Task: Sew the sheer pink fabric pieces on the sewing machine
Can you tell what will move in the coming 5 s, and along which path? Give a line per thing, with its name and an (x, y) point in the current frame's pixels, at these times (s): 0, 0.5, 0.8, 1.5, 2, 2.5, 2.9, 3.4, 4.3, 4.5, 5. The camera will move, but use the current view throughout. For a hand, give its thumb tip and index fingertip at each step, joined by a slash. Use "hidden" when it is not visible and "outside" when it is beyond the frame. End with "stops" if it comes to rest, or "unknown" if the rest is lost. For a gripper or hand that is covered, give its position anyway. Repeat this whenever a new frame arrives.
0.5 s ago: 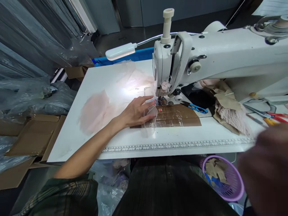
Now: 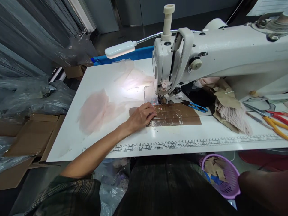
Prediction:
sheer pink fabric piece: (151, 103) (149, 108) stops
left hand: (158, 115)/(156, 115) (149, 113)/(153, 114) (153, 113)/(150, 108) (153, 115)/(151, 108) (153, 112)/(151, 104) (153, 114)/(152, 106) (154, 113)/(151, 107) (154, 113)/(151, 107) (154, 114)/(152, 107) (154, 115)/(154, 111) (153, 113)/(151, 106)

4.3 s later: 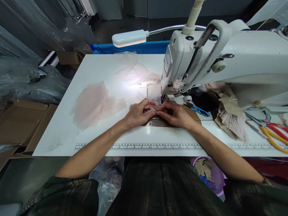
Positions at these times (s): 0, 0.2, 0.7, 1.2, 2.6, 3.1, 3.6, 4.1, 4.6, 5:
left hand: (157, 114)/(156, 106) (157, 114)/(157, 110) (156, 112)/(154, 105) (157, 114)/(158, 113) (159, 122)/(164, 119) (157, 113)/(159, 104) (155, 110)/(157, 103) (155, 109)/(156, 102) (161, 125)/(160, 117) (160, 127)/(157, 120)
right hand: (158, 113)/(158, 113) (157, 114)/(160, 115) (157, 118)/(158, 111) (159, 110)/(162, 113) (190, 117)/(190, 122) (169, 125)/(162, 125) (161, 124)/(160, 125) (166, 130)/(162, 120) (163, 117)/(163, 117) (187, 186)/(187, 181)

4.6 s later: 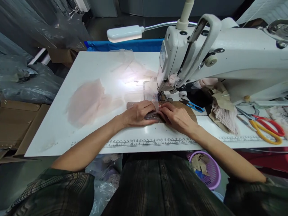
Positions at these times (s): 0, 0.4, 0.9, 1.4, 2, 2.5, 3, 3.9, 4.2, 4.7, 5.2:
left hand: (158, 121)/(157, 114) (157, 123)/(154, 117) (156, 129)/(159, 118) (155, 117)/(158, 116) (153, 118)/(155, 117) (154, 115)/(155, 117) (154, 117)/(155, 118) (155, 118)/(156, 116) (153, 107)/(156, 103) (154, 110)/(157, 104) (155, 110)/(157, 104)
right hand: (160, 113)/(160, 114) (183, 178)/(183, 173) (164, 108)/(156, 103) (164, 108)/(157, 103) (169, 110)/(168, 113) (166, 106)/(157, 103) (163, 108)/(156, 104) (165, 114)/(155, 112) stops

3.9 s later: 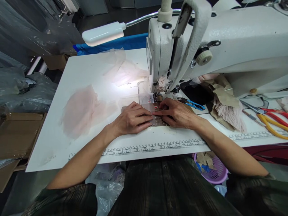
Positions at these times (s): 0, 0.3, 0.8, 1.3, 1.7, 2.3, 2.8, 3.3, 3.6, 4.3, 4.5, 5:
sheer pink fabric piece: (147, 105) (148, 103) (148, 102) (148, 102) (148, 102) (148, 102) (148, 101) (148, 100) (148, 98) stops
left hand: (151, 123)/(152, 120) (148, 110)/(151, 106) (150, 113)/(153, 106) (151, 113)/(153, 106) (152, 110)/(154, 101) (152, 111)/(155, 102) (153, 111)/(154, 102) (152, 113)/(154, 108) (153, 109)/(155, 103) (153, 115)/(156, 111) (154, 112)/(155, 112) (155, 111)/(156, 112)
right hand: (162, 117)/(152, 115) (163, 117)/(152, 114) (163, 117)/(152, 116) (161, 117)/(153, 116) (162, 114)/(154, 111) (161, 114)/(154, 111) (161, 114)/(154, 111) (161, 113)/(154, 110) (160, 112)/(154, 106) (167, 105)/(160, 101) (166, 106)/(159, 102) (164, 107)/(157, 104)

